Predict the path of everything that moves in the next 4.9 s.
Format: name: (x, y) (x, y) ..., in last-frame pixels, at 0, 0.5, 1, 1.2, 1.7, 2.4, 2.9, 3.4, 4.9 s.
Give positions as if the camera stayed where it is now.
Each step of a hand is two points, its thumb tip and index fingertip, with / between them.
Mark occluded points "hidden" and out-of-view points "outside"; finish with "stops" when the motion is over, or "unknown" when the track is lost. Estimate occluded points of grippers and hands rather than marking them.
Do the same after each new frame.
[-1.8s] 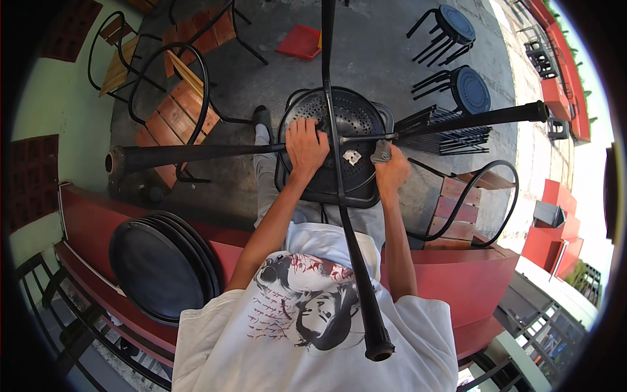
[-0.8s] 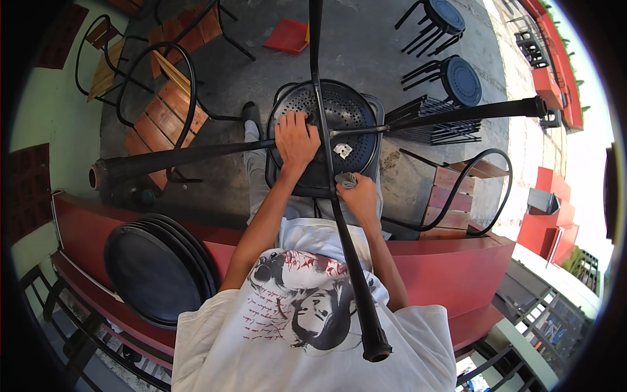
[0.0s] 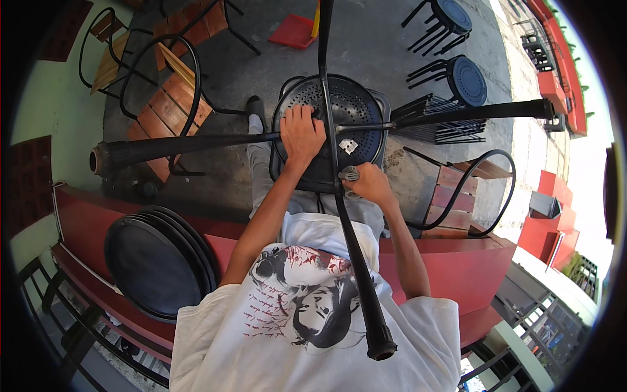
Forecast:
black perforated round stool: (329, 127) (328, 128) (328, 127) (329, 126) (329, 128) (333, 128) (332, 129) (333, 128) (237, 121)
small grey cloth: (349, 174) (344, 177) (344, 173) (345, 173) (348, 156) (364, 162) (400, 154) (414, 169) (337, 123)
left hand: (314, 119)/(311, 111) (313, 119)/(311, 113) (314, 119)/(312, 114) (315, 118)/(313, 114) (314, 119)/(312, 117) (316, 119)/(314, 116) (319, 140)/(315, 124) (351, 184)/(350, 173) (152, 99)/(176, 88)
right hand: (346, 181)/(350, 177) (345, 174)/(346, 164) (343, 171)/(346, 159) (347, 174)/(348, 161) (352, 157)/(355, 146) (364, 163)/(370, 155) (397, 147)/(400, 147) (414, 161)/(416, 160) (341, 119)/(340, 111)

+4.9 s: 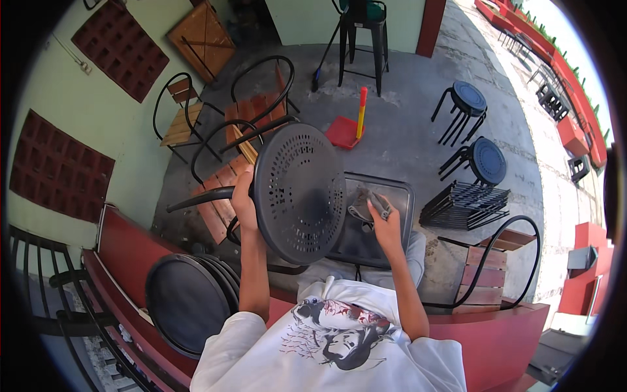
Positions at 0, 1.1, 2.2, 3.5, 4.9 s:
black perforated round stool: (300, 193) (322, 194) (366, 73) (547, 152) (507, 127)
small grey cloth: (367, 206) (383, 220) (383, 220) (383, 220) hidden
left hand: (248, 167)/(264, 165) (241, 159)/(263, 162) (277, 98)/(323, 101) (494, 174)/(486, 178) (479, 152)/(477, 173)
right hand: (370, 203)/(370, 197) (396, 206)/(403, 190) (354, 78)/(351, 59) (554, 201)/(546, 180) (498, 110)/(490, 118)

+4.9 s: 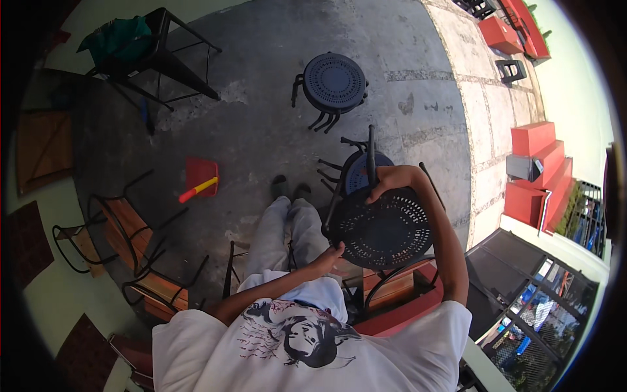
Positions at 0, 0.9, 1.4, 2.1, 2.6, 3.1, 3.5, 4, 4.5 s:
black perforated round stool: (382, 225) (386, 200) (378, 197) (369, 189) stops
black perforated round stool: (334, 81) (334, 81) (334, 81) (334, 81) (334, 81) (339, 82) (334, 83) (355, 76) (362, 152)
left hand: (342, 242)/(346, 246) (378, 228)/(395, 237) (366, 215)/(365, 224) (348, 202)/(344, 209) (312, 132)/(309, 136) (314, 88)/(305, 76) (308, 77)/(301, 78) (301, 31)/(312, 46) (363, 53)/(365, 77)
right hand: (368, 204)/(361, 180) (366, 184)/(353, 181) (366, 181)/(371, 170) (364, 176)/(372, 161) (350, 207)/(353, 196) (349, 123)/(357, 125) (348, 114)/(351, 116) (361, 113)/(354, 112) (347, 190)/(334, 188)

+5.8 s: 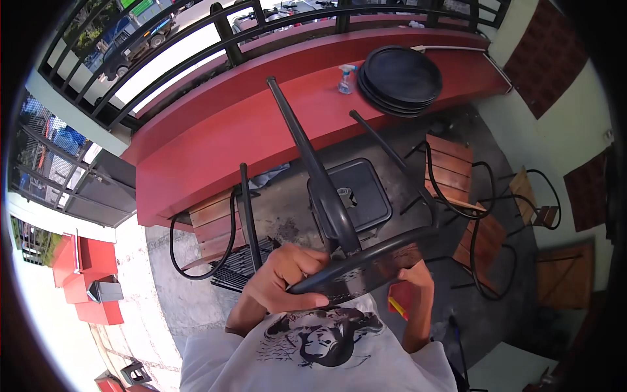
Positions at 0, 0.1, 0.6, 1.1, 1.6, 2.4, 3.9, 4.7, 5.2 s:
black perforated round stool: (362, 267) (366, 247) (375, 134) (372, 102) (377, 160) (356, 200) (360, 185) (344, 214) (348, 219)
small grey cloth: (346, 199) (346, 199) hidden hidden hidden (318, 247) (350, 187) (348, 222) (350, 194)
left hand: (324, 302)/(285, 287) (301, 264)/(275, 256) (357, 130)/(365, 128) (350, 90)/(373, 96) (355, 114)/(380, 124) (326, 184)/(328, 189) (360, 195)/(365, 195) (383, 205)/(382, 210) (391, 204)/(387, 210)
right hand: (393, 276)/(386, 249) (423, 276)/(410, 237) (408, 235)/(405, 218) (340, 252)/(349, 250) (337, 224)/(344, 225) (314, 251)/(314, 250) (347, 203)/(352, 206) (354, 214)/(360, 230) (355, 183)/(365, 196)

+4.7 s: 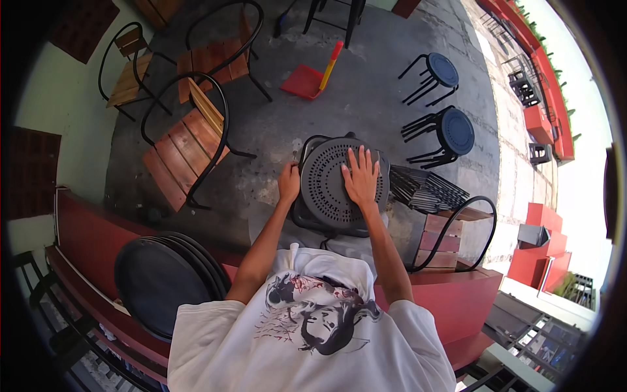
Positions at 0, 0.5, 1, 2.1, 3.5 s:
small grey cloth: (361, 165) (344, 188) (346, 195) (326, 197) (338, 149)
right hand: (341, 171)/(347, 152) (321, 204)/(320, 182) (321, 205)/(325, 186) (310, 218)/(307, 192) (332, 160)/(332, 139)

